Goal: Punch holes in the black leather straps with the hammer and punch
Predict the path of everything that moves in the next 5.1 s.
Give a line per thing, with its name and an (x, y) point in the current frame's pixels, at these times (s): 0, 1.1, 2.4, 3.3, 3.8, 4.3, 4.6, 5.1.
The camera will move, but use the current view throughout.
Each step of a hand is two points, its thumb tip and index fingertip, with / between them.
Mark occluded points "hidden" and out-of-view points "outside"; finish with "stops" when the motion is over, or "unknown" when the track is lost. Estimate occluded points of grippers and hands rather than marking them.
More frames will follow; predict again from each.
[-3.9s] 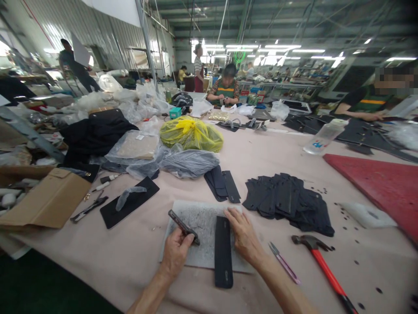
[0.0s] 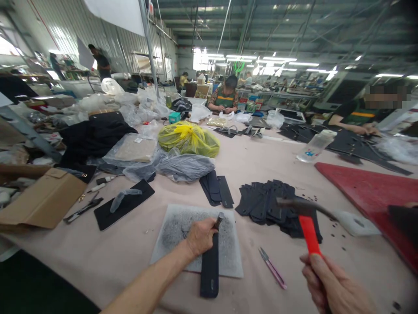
metal hole punch: (218, 222) (218, 223) (198, 213) (200, 221) (200, 222) (196, 221) (187, 219) (187, 221)
red-handled claw hammer: hidden (263, 241) (315, 278) stops
left hand: (213, 230)/(217, 231) (213, 230)/(216, 231) (204, 220)/(206, 221) (202, 231)/(206, 231) (201, 231)/(206, 231) (202, 229)/(206, 228) (197, 226)/(195, 221) (197, 229)/(191, 222)

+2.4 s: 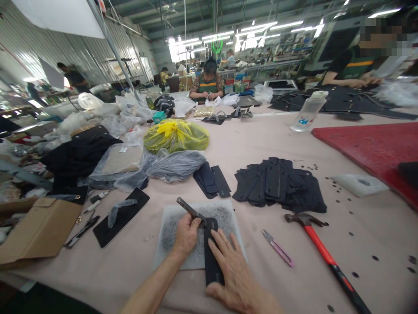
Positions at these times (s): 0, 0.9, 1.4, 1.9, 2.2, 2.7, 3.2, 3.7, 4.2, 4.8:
metal hole punch: (191, 211) (196, 219) (195, 219) (191, 219) (180, 220) (180, 222) (183, 234) (182, 237) (182, 231) (188, 231)
black leather strap: (213, 253) (213, 256) (212, 254) (212, 254) (212, 255) (212, 255) (212, 255) (212, 255) (208, 238) (203, 222)
left hand: (198, 218)/(201, 217) (198, 229)/(204, 227) (198, 228)/(204, 227) (198, 227)/(202, 225) (190, 226)/(189, 220) (190, 228)/(185, 222) (197, 236)/(190, 234) (187, 243)/(190, 237) (189, 235)/(193, 231) (198, 236)/(203, 234)
right hand: (213, 292)/(209, 242) (214, 228)/(212, 227) (241, 276)/(246, 287) (243, 275)/(241, 272) (216, 249)/(211, 239) (217, 251)/(211, 239) (217, 254)/(211, 238) (213, 274)/(211, 242) (214, 271)/(209, 236) (204, 252)/(209, 224)

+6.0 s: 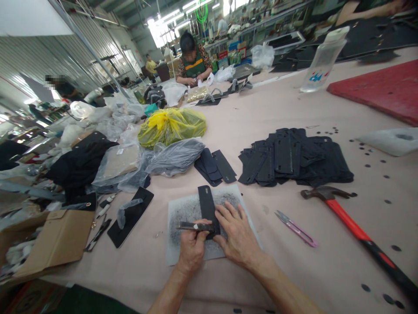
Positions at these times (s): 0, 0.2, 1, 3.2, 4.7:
metal hole punch: (195, 227) (195, 226) (201, 226) (212, 225) (186, 219)
red-handled claw hammer: (353, 226) (353, 226) (353, 226) (262, 240) (341, 232)
left hand: (206, 229)/(211, 226) (206, 229)/(210, 225) (207, 230)/(213, 224) (210, 232)/(213, 235) (195, 224)/(200, 221)
right hand: (220, 235)/(214, 213) (219, 235)/(214, 213) (220, 236)/(214, 214) (273, 261)/(291, 265) (221, 235)/(212, 214)

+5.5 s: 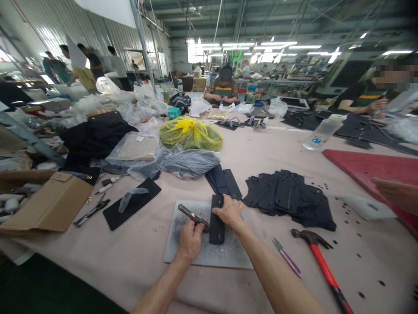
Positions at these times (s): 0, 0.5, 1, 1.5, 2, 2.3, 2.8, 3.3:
black leather strap: (217, 220) (254, 231) (273, 241) (275, 243) (273, 243) (285, 217) (284, 203) (284, 203)
black leather strap: (232, 184) (232, 184) (232, 184) (232, 184) (232, 184) (232, 184) (230, 182) (241, 184)
right hand: (216, 208)/(222, 195) (258, 202)/(251, 199) (290, 212)/(284, 199) (292, 216)/(283, 198) (285, 216)/(272, 199) (286, 185)/(280, 188) (230, 191)/(234, 188) (248, 191)/(247, 193)

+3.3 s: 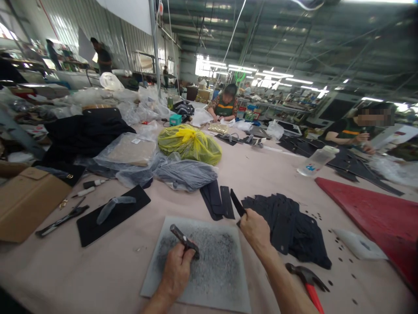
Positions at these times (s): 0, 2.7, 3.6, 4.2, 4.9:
metal hole punch: (184, 241) (181, 239) (184, 264) (206, 237) (207, 238)
black leather strap: (238, 205) (209, 257) (207, 285) stops
left hand: (192, 248)/(196, 247) (194, 246)/(194, 244) (195, 274)/(199, 270) (211, 244)/(216, 244) (215, 243)/(219, 243)
right hand: (246, 215)/(244, 216) (309, 231)/(318, 232) outside/(209, 282) (212, 299)/(214, 260) (215, 299)/(217, 259)

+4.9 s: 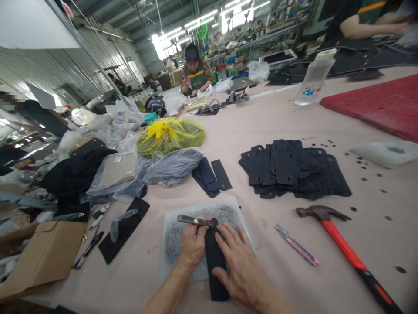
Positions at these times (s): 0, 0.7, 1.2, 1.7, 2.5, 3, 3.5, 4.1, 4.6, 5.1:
metal hole punch: (197, 222) (205, 219) (207, 217) (211, 216) (211, 217) (212, 216) (210, 215) (186, 204) (188, 226) (193, 230)
red-handled claw hammer: (346, 249) (346, 249) (346, 250) (321, 245) (243, 229) (275, 226) (328, 244) (332, 249) stops
black leather strap: (217, 262) (218, 262) (217, 262) (217, 262) (217, 262) (217, 262) (217, 262) (216, 256) (206, 221) (207, 220)
left hand: (206, 223)/(211, 221) (208, 224)/(215, 221) (209, 226)/(215, 222) (210, 227)/(214, 225) (210, 227)/(213, 227) (210, 227)/(214, 227) (211, 227)/(214, 226) (196, 212)/(199, 213) (197, 235)/(203, 231) (201, 238)/(208, 234)
right hand: (221, 270)/(214, 236) (221, 270)/(213, 236) (338, 260)/(343, 256) unknown

